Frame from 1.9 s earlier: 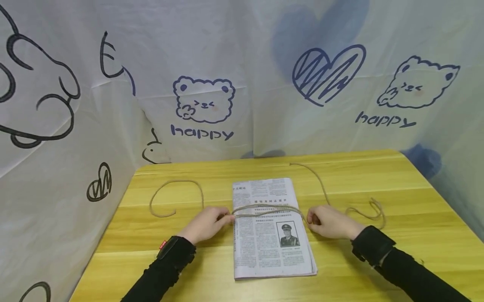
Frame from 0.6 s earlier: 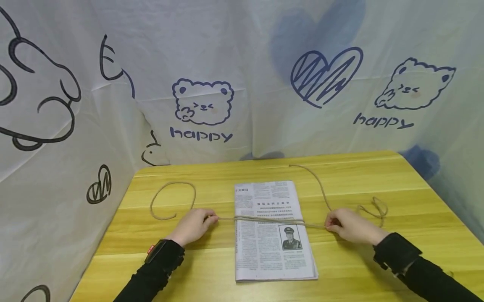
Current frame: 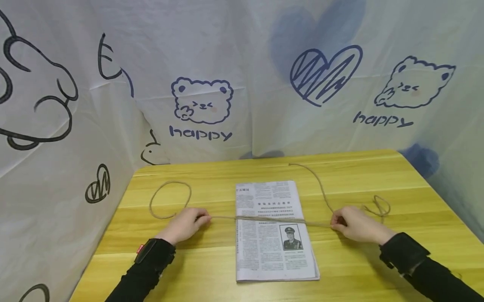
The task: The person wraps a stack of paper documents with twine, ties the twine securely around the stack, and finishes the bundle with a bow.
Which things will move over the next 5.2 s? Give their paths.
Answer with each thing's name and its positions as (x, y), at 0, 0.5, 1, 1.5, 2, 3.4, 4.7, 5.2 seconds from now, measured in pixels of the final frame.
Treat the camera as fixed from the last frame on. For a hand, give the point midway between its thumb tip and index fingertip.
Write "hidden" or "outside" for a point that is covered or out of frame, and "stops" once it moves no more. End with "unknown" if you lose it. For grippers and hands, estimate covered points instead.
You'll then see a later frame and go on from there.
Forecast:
left hand: (210, 216) (190, 187) (236, 146) (242, 165) (250, 182) (194, 194) (215, 204) (232, 217)
right hand: (324, 223) (315, 226) (282, 274) (284, 265) (281, 279) (324, 212) (308, 210) (307, 224)

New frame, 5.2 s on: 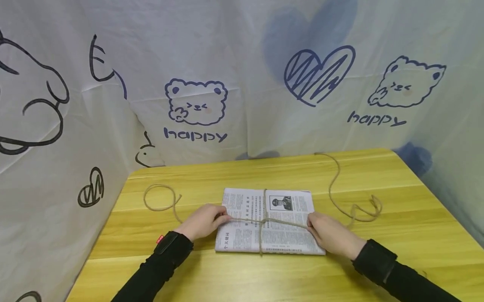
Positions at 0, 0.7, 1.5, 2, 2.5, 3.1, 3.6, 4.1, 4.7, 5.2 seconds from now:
stack of folded newspapers: (268, 220) (267, 221) (267, 224) (266, 224) (267, 224) (266, 217) (266, 206) (265, 210) (263, 225) (263, 221)
length of brown twine: (264, 221) (263, 222) (263, 224) (263, 224) (262, 225) (261, 218) (260, 205) (262, 210) (261, 225) (261, 221)
left hand: (228, 218) (219, 222) (216, 225) (218, 223) (230, 231) (226, 230) (222, 203) (220, 184) (221, 207) (214, 205)
right hand: (303, 224) (306, 217) (306, 219) (307, 218) (299, 226) (301, 226) (303, 206) (300, 180) (293, 196) (299, 195)

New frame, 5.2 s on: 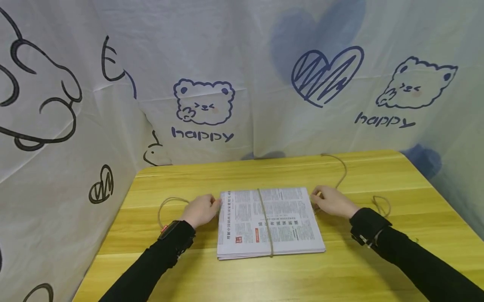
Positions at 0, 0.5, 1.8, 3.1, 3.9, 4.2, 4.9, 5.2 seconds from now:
left hand: (220, 204) (221, 214) (180, 213) (184, 161) (188, 179) (185, 200) (221, 218) (221, 218)
right hand: (305, 196) (306, 210) (345, 194) (332, 144) (303, 163) (302, 195) (314, 219) (314, 218)

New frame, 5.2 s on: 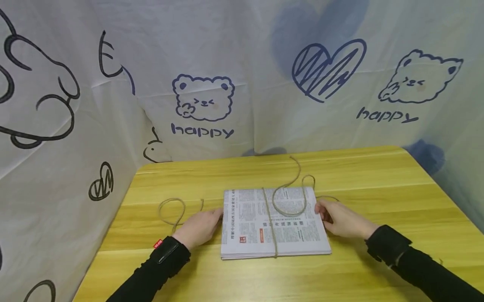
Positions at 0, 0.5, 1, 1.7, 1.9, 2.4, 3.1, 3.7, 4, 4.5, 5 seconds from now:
left hand: (221, 215) (219, 217) (221, 215) (217, 217) (210, 220) (195, 220) (173, 194) (185, 171) (193, 160) (200, 156) (182, 146)
right hand: (315, 215) (314, 215) (314, 216) (321, 215) (329, 210) (327, 198) (316, 178) (293, 156) (281, 158) (282, 156) (276, 146)

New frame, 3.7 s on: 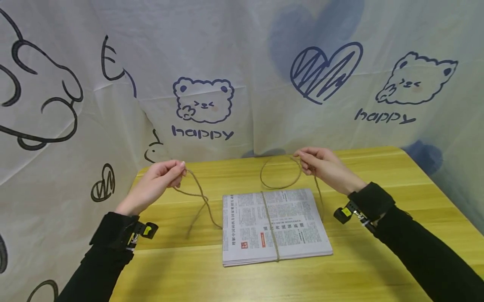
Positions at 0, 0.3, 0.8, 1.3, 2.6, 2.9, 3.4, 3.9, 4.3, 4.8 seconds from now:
length of brown twine: (271, 225) (271, 225) (271, 224) (271, 224) (272, 223) (271, 223) (270, 221) (269, 215) stops
left hand: (185, 172) (193, 161) (200, 157) (182, 147) unknown
right hand: (291, 156) (280, 158) (281, 156) (275, 147) (316, 153) (306, 157) (281, 167) (284, 177) (283, 198) (283, 194)

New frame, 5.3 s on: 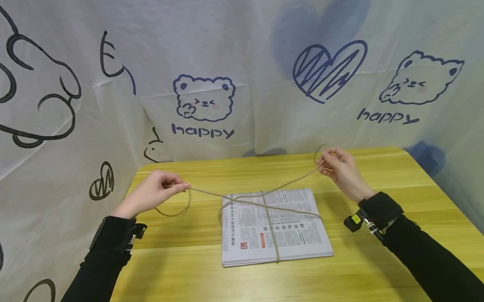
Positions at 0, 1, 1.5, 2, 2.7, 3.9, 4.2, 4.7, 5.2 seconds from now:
length of brown twine: (265, 204) (267, 203) (267, 202) (266, 202) (269, 212) (268, 219) (269, 217) (267, 208) (266, 203)
left hand: (188, 188) (171, 161) (168, 162) (163, 184) (236, 219) (223, 214) (216, 213) (162, 185) (149, 168)
right hand: (316, 155) (345, 171) (355, 163) (351, 174) (299, 213) (315, 208) (322, 202) (334, 194) (336, 179)

